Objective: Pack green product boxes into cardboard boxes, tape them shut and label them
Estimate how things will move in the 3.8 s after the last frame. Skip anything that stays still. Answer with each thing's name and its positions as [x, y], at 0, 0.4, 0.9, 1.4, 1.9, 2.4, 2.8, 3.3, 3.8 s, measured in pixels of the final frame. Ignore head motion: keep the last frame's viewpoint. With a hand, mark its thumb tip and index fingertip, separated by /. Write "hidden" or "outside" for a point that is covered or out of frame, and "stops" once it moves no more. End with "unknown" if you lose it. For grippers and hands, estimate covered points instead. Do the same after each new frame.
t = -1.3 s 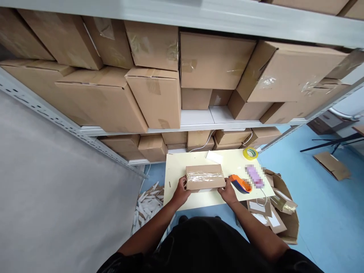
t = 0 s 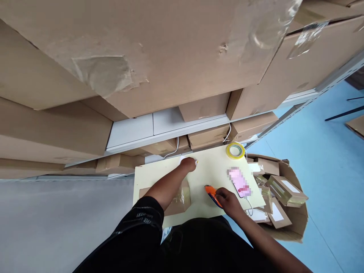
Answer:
white adhesive label: [188, 160] [191, 164] [173, 161] [172, 163] [148, 167] [135, 191] [103, 224] [104, 228] [115, 225]
white adhesive label: hidden [193, 166] [188, 164] [179, 163] [176, 165] hidden hidden hidden hidden
left hand: [194, 168]/[192, 166] [191, 166]/[188, 166] [170, 165]/[169, 167] [168, 165]/[168, 169] [140, 175]/[145, 178] [121, 211]/[136, 206] [66, 245]/[84, 237] [71, 245]/[81, 244] [81, 245]/[91, 243]
right hand: [217, 196]/[216, 197] [206, 197]/[207, 198] [193, 170]/[191, 169] [183, 166]/[182, 157] [173, 165]/[174, 164] [127, 197]/[138, 185] [99, 227]/[121, 202] [102, 229]/[122, 205] [113, 226]/[132, 201]

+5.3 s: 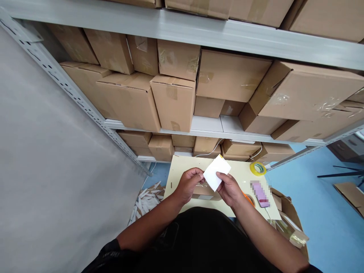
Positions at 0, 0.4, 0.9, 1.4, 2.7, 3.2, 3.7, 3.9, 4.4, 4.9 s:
white adhesive label: [217, 172] [204, 178] [200, 180] [207, 183] [201, 193] [185, 208] [204, 193] [210, 187] [211, 184] [210, 180]
left hand: [204, 175]/[204, 178] [203, 178]/[201, 182] [202, 179]/[202, 182] [194, 188]/[195, 190] unknown
right hand: [216, 172]/[216, 165] [202, 177]/[202, 179] [204, 180]/[204, 182] [218, 175]/[218, 180] [209, 190]/[210, 192] [192, 213]/[193, 218] [220, 203]/[218, 203] [228, 190]/[227, 190] [215, 187]/[215, 192] [222, 180]/[223, 187]

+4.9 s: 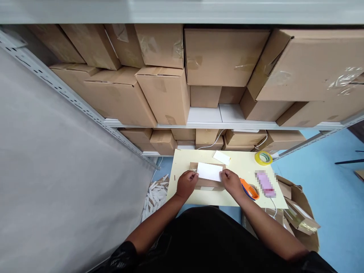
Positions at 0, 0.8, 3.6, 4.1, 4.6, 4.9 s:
taped brown cardboard box: [208, 177] [207, 177] outside [334, 251] stops
white adhesive label: [209, 172] [206, 175] outside [336, 253] stops
right hand: [221, 172]/[222, 179] [218, 173]/[219, 171] outside outside outside [321, 236]/[316, 237]

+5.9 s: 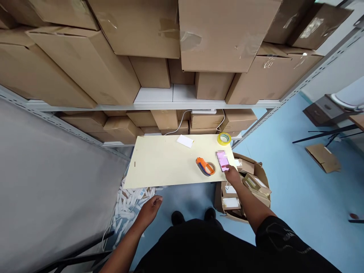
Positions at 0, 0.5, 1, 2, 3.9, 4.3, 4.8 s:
left hand: [162, 198]/[163, 200] [162, 196]/[162, 195] [154, 257]/[154, 250] outside outside outside outside
right hand: [227, 170]/[225, 166] [211, 171]/[208, 169] [187, 183]/[184, 181] outside outside outside outside

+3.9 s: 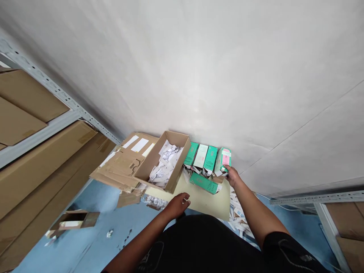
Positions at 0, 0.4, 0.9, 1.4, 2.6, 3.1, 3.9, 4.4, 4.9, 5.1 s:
green product box with pink picture: [224, 161] [227, 162] [226, 177] [246, 227] outside outside outside outside outside outside
left hand: [189, 202]/[190, 199] [203, 201]/[202, 199] [220, 185]/[218, 180] [236, 230]/[238, 224] outside outside outside outside outside outside
right hand: [223, 164]/[224, 166] [228, 166]/[227, 167] [222, 182]/[225, 182] [264, 236]/[262, 233] outside outside outside outside outside outside

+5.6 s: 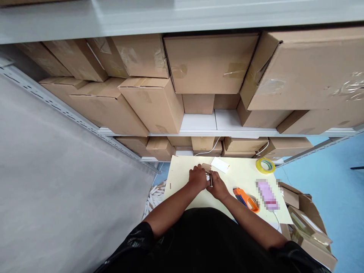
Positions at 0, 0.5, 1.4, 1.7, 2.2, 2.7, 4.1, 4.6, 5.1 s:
white tumbler: [208, 177] [200, 169] [187, 173] [173, 182] [200, 202] [229, 212] [224, 214] [226, 216] [212, 209]
left hand: [209, 183]/[206, 175] [196, 170]/[196, 159] [180, 180]/[186, 169] [173, 179]/[182, 173] [190, 199]/[213, 200] [220, 216]/[234, 210] [212, 225]/[236, 231] [233, 245]/[223, 205] [221, 232]/[216, 203]
right hand: [209, 186]/[208, 170] [205, 186]/[205, 169] [186, 190]/[195, 173] [186, 193]/[188, 182] [207, 185]/[201, 178] [244, 201]/[225, 190] [239, 199]/[221, 196] [223, 222]/[226, 192] [206, 209]/[208, 190]

